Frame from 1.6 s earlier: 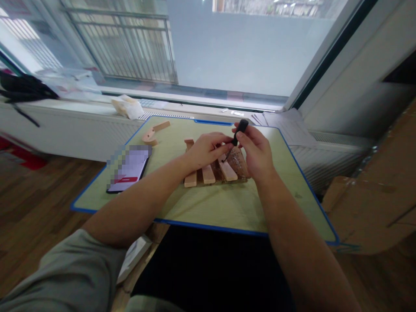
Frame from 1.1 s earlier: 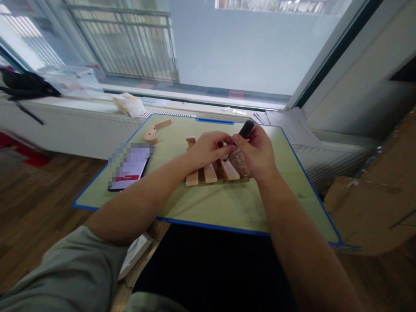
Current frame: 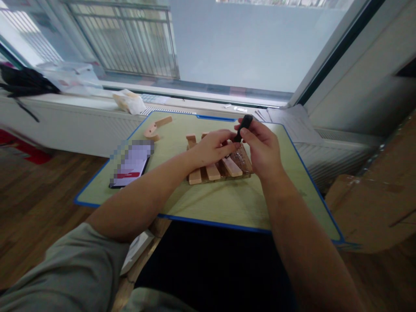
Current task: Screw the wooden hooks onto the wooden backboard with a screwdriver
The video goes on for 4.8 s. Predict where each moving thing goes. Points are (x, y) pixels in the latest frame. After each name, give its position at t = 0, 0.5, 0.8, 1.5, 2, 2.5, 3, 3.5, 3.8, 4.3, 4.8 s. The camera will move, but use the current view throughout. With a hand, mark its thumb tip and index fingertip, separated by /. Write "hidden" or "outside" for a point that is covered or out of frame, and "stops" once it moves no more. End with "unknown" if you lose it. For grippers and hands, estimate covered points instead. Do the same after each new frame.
left hand: (240, 146)/(240, 144) (231, 153)/(233, 152) (226, 155)/(229, 157) (224, 155)/(226, 156) (224, 156)/(227, 156) (224, 157)/(226, 157) (223, 157)/(225, 157) (223, 157)/(225, 158) (224, 157)/(226, 159) (233, 148)/(232, 149) (236, 147)/(233, 151)
right hand: (240, 128)/(238, 124) (240, 127)/(246, 125) (243, 125)/(248, 125) (242, 126)/(247, 126) (242, 126)/(246, 126) (243, 125)/(247, 127) (244, 124)/(246, 126) (242, 126)/(246, 128) (239, 127)/(245, 128) (236, 132)/(244, 129) (238, 132)/(237, 121)

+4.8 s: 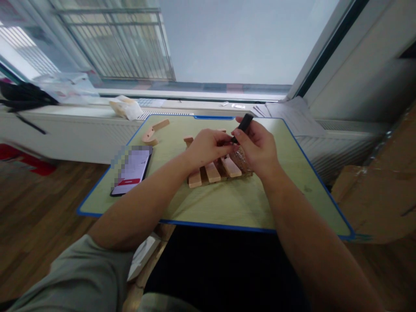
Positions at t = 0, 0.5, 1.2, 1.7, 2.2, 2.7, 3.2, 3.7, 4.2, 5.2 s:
black-handled screwdriver: (238, 134) (240, 133) (248, 156) (246, 155) (242, 158) (243, 161) (244, 162) (255, 130) (244, 131) (236, 133)
left hand: (235, 146)/(233, 150) (226, 154)/(230, 151) (227, 160)/(229, 162) (227, 157)/(231, 158) (226, 154)/(229, 157) (224, 155)/(229, 158) (222, 157)/(229, 160) (222, 155)/(229, 157) (223, 142)/(231, 139) (235, 145)/(233, 145)
right hand: (235, 131)/(234, 119) (238, 129)/(237, 120) (225, 160)/(232, 162) (228, 159)/(234, 163) (221, 171)/(232, 164) (225, 179)/(230, 164) (225, 179)/(227, 166) (258, 116)/(245, 121) (251, 119)/(241, 117) (234, 133)/(237, 123)

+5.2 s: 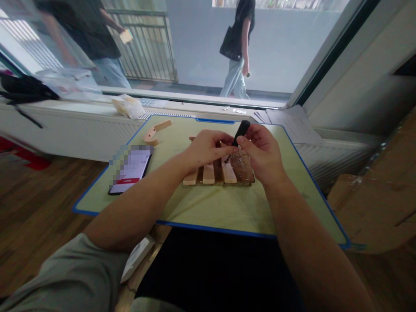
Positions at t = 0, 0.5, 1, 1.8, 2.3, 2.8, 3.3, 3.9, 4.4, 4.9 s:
left hand: (237, 149)/(234, 149) (236, 148)/(233, 147) (238, 150)/(235, 148) (239, 150)/(238, 155) (238, 149)/(235, 151) (237, 150)/(234, 148) (238, 153)/(231, 154) (236, 153)/(234, 151) (223, 149)/(231, 149) (219, 164)/(233, 157)
right hand: (237, 137)/(239, 128) (237, 139)/(237, 128) (237, 138)/(242, 133) (241, 137)/(238, 128) (235, 142)/(236, 132) (234, 141)/(237, 135) (233, 143)/(235, 137) (232, 145)/(230, 138) (241, 138)/(235, 128) (240, 139)/(235, 130)

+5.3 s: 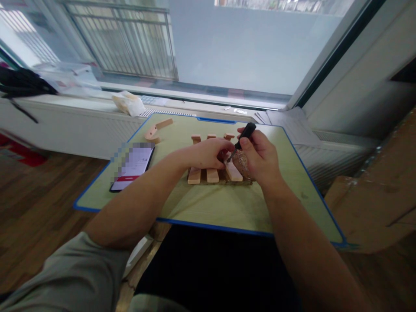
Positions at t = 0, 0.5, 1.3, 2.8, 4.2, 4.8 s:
left hand: (223, 165)/(233, 159) (221, 163)/(233, 160) (241, 150)/(243, 149) (239, 148)/(239, 145) (238, 148)/(238, 146) (241, 151)/(240, 147)
right hand: (241, 139)/(237, 131) (236, 143)/(238, 135) (249, 136)/(248, 122) (244, 138)/(244, 127) (241, 140)/(246, 128) (239, 140)/(242, 136)

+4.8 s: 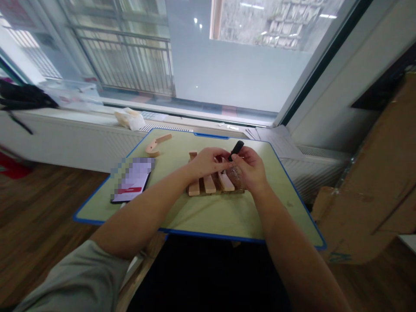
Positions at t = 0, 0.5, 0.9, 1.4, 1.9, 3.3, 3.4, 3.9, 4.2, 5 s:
left hand: (233, 164)/(232, 161) (229, 163)/(231, 160) (232, 164)/(232, 166) (232, 163)/(233, 164) (231, 164)/(229, 164) (229, 164)/(228, 164) (230, 164)/(227, 167) (229, 163)/(229, 166) (230, 165)/(226, 167) (226, 166)/(229, 164)

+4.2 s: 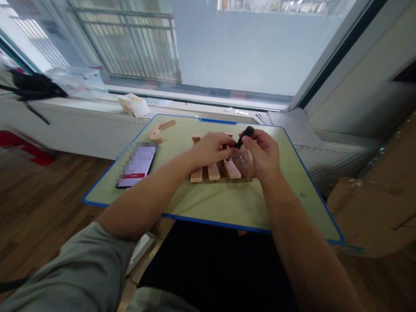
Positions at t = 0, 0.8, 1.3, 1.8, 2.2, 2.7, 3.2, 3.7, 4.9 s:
right hand: (240, 138)/(242, 136) (234, 143)/(244, 142) (237, 140)/(242, 128) (236, 143)/(236, 134) (237, 141)/(241, 135) (239, 141)/(239, 135) (240, 142)/(237, 129) (235, 141)/(240, 137) (231, 145)/(242, 147)

